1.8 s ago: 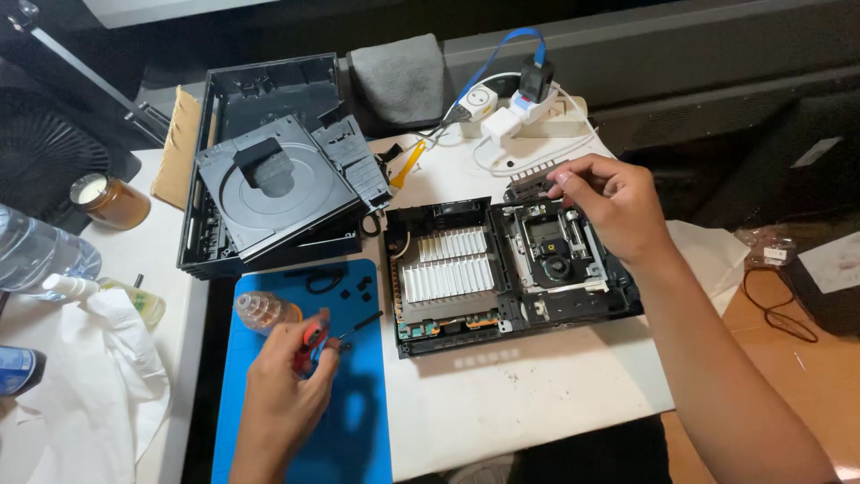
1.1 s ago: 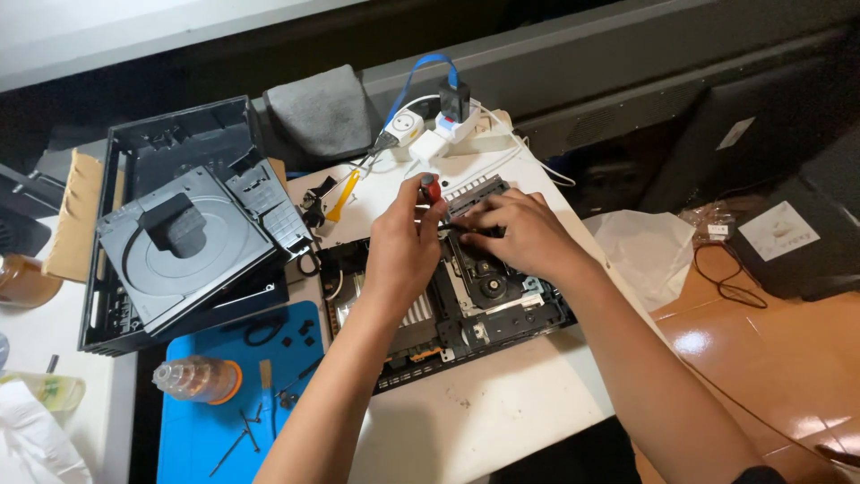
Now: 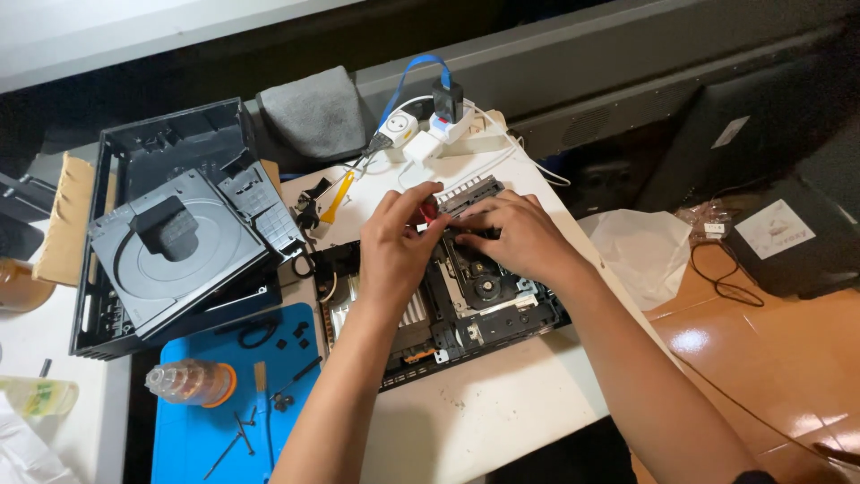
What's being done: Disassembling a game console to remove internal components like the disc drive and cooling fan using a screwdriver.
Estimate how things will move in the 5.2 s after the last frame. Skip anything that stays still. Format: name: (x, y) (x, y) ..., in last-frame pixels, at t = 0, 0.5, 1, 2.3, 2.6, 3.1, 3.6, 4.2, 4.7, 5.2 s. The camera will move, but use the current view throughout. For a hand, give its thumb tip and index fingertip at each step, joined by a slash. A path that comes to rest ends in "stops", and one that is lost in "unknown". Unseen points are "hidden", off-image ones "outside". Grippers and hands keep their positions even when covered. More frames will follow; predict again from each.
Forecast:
red-handled screwdriver: (429, 211) (432, 211) (421, 214) (422, 214) (420, 212) (408, 207) (400, 207) (395, 210) (387, 222) hidden
small metal screw: hidden hidden hidden hidden hidden hidden hidden hidden (430, 221) (322, 374)
left hand: (444, 220)/(437, 184) (445, 216)/(445, 178) (438, 217)/(434, 190) (433, 215)/(438, 181) (429, 215)/(432, 175) (421, 203)/(417, 181) (413, 200)/(413, 182) (406, 200)/(412, 184) (409, 219)/(414, 202) (325, 383)/(321, 374)
right hand: (458, 238)/(459, 229) (461, 240)/(461, 237) (457, 240)/(459, 234) (450, 238)/(462, 232) (449, 247)/(456, 234) (435, 247)/(440, 231) (443, 250)/(453, 236) (437, 249)/(450, 234) (433, 224)/(434, 211) (338, 371)/(340, 359)

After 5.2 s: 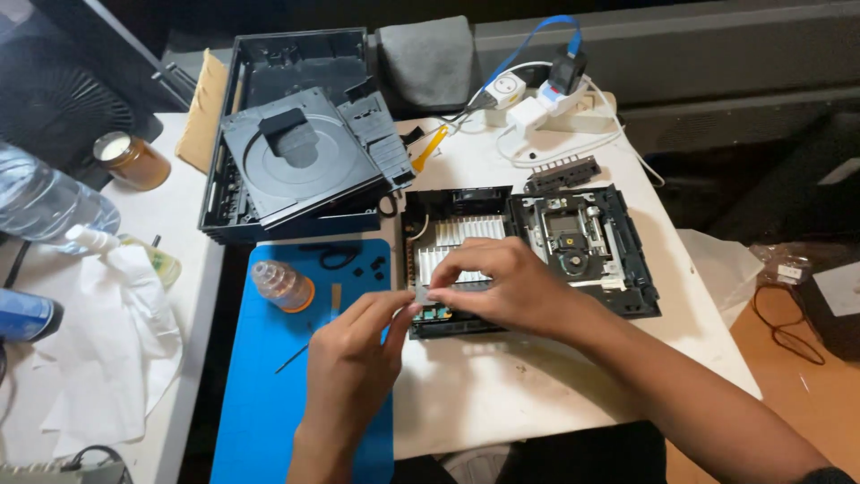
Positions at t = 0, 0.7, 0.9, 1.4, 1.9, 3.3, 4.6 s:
red-handled screwdriver: hidden hidden hidden hidden hidden (426, 351) (490, 345)
optical laser and spindle assembly: (570, 243) (575, 246) (575, 246) (581, 242) (582, 247) (531, 270) (690, 146)
small metal screw: (423, 294) (379, 311) (369, 314) (346, 323) (349, 330) stops
left hand: (413, 308)/(411, 298) (346, 346)/(347, 326) (348, 342)/(342, 325) (348, 343)/(341, 324) (344, 340)/(343, 325) (462, 339)/(458, 301) (517, 332)/(520, 310)
right hand: (431, 298)/(434, 288) (567, 283)/(557, 237) (565, 283)/(553, 224) (574, 278)/(556, 230) (572, 291)/(558, 243) (540, 303)/(536, 255) (646, 177)/(718, 122)

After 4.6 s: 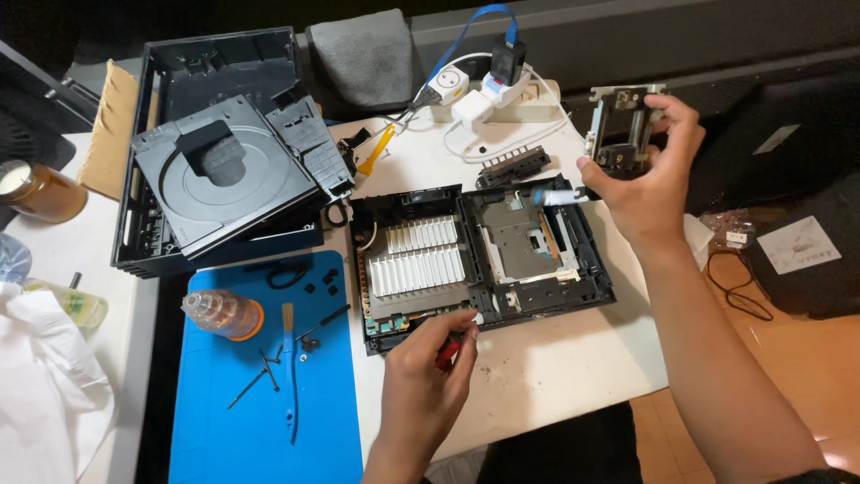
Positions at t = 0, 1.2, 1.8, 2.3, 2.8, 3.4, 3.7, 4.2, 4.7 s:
red-handled screwdriver: (447, 352) (421, 372) (370, 393) (400, 401) (388, 386) (371, 364) (357, 316) stops
optical laser and spindle assembly: (623, 132) (516, 256) (419, 371) (450, 395) stops
left hand: (474, 336)/(475, 312) (464, 347)/(444, 314) (391, 373)/(404, 366) (434, 385)/(418, 363) (431, 375)/(405, 360) (396, 361)/(395, 321) (389, 300)/(364, 262) (381, 297)/(368, 268) (389, 296)/(364, 263)
right hand: (586, 165)/(647, 106) (507, 301)/(538, 211) (510, 336)/(506, 271) (532, 322)/(529, 276) (530, 320)/(519, 276) (513, 321)/(511, 278) (511, 319)/(515, 276) (515, 324)/(511, 277) (452, 286)/(473, 231)

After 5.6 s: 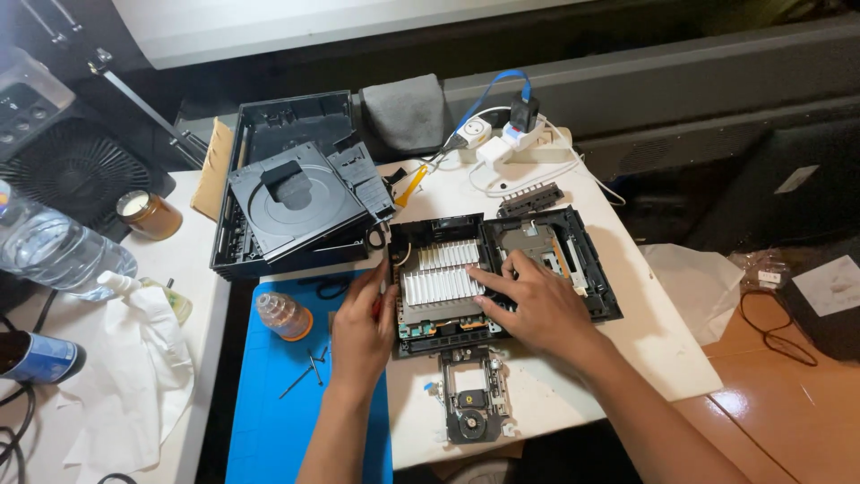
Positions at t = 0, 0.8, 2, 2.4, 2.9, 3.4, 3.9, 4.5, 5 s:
red-handled screwdriver: hidden (387, 317) (392, 318) (393, 316) (391, 317) hidden hidden hidden (479, 318)
left hand: (393, 285)/(387, 257) (417, 312)/(405, 264) (416, 301)/(420, 288) (415, 302)/(420, 287) (414, 303)/(418, 286) (422, 304)/(426, 287) (500, 298)/(492, 294) (499, 299)/(487, 299) (505, 329)/(493, 291)
right hand: (481, 301)/(475, 279) (479, 348)/(474, 282) (525, 329)/(525, 295) (523, 330)/(526, 295) (539, 331)/(538, 293) (575, 250)/(586, 217) (584, 244)/(587, 229) (577, 256)/(591, 226) (554, 314)/(557, 281)

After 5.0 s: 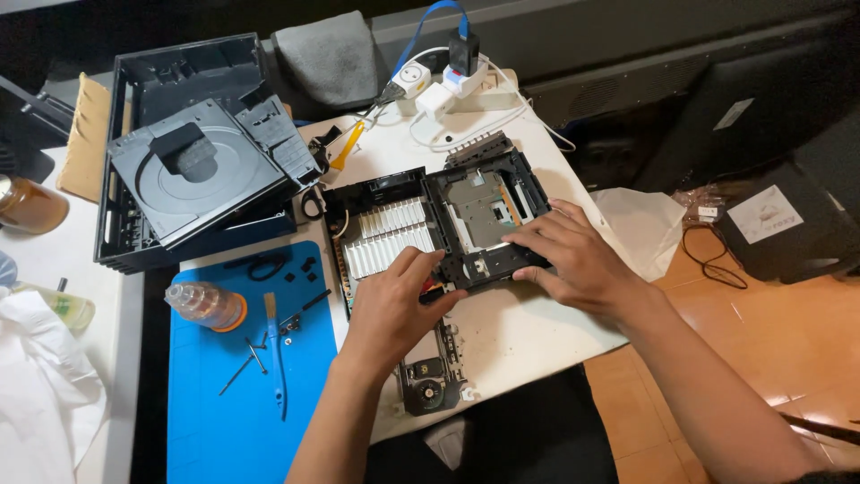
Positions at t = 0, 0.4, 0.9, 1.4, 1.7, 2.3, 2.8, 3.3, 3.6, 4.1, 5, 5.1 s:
red-handled screwdriver: (430, 286) (428, 283) (422, 328) (416, 375) (413, 404) (155, 213) (125, 204) (333, 345) (336, 337) stops
optical laser and spindle assembly: (430, 368) (430, 368) (430, 368) (431, 367) (430, 387) (199, 181) stops
left hand: (459, 296)/(443, 256) (455, 297)/(446, 256) (431, 290)/(446, 246) (438, 433)/(428, 351) (427, 446)/(417, 394) (221, 243)/(184, 194) (196, 205)/(158, 157) (336, 357)/(344, 330) (337, 351)/(345, 328) stops
right hand: (509, 274)/(509, 239) (511, 274)/(509, 241) (517, 268)/(507, 245) (453, 411)/(431, 353) (462, 433)/(425, 377) (477, 296)/(472, 282) (476, 292)/(472, 288) (487, 283)/(488, 253) (492, 273)/(486, 252) (484, 281)/(477, 253) stops

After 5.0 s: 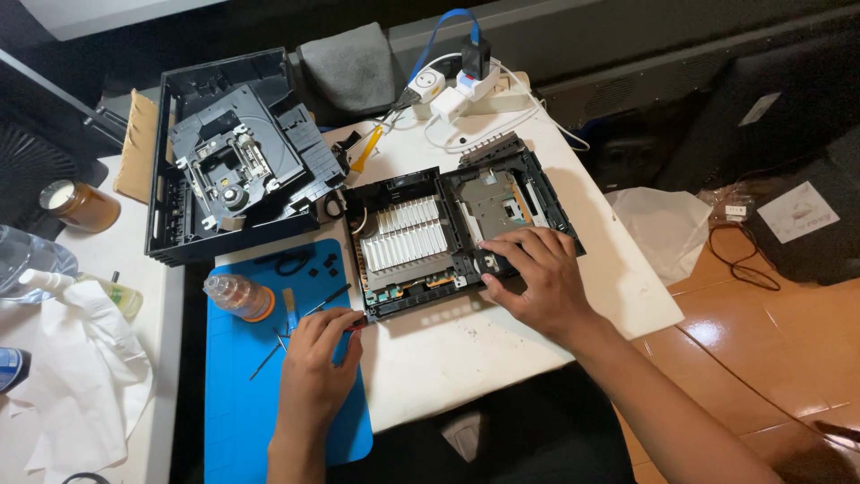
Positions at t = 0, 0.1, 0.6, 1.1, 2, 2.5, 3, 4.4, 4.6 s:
red-handled screwdriver: (356, 324) (355, 325) (356, 325) (356, 324) (349, 323) hidden hidden (333, 320) (333, 320)
left hand: (357, 339)/(358, 313) (358, 336)/(358, 312) (357, 338)/(358, 313) (358, 337)/(358, 312) (351, 334)/(352, 309) (384, 341)/(372, 301) (370, 334)/(370, 302) (497, 282)/(494, 248) (496, 285)/(493, 247)
right hand: (488, 277)/(484, 246) (488, 275)/(484, 247) (488, 276)/(484, 246) (488, 276)/(484, 247) (484, 283)/(480, 252) (482, 289)/(480, 252) (487, 291)/(485, 254) (522, 286)/(520, 268) (519, 289)/(516, 289)

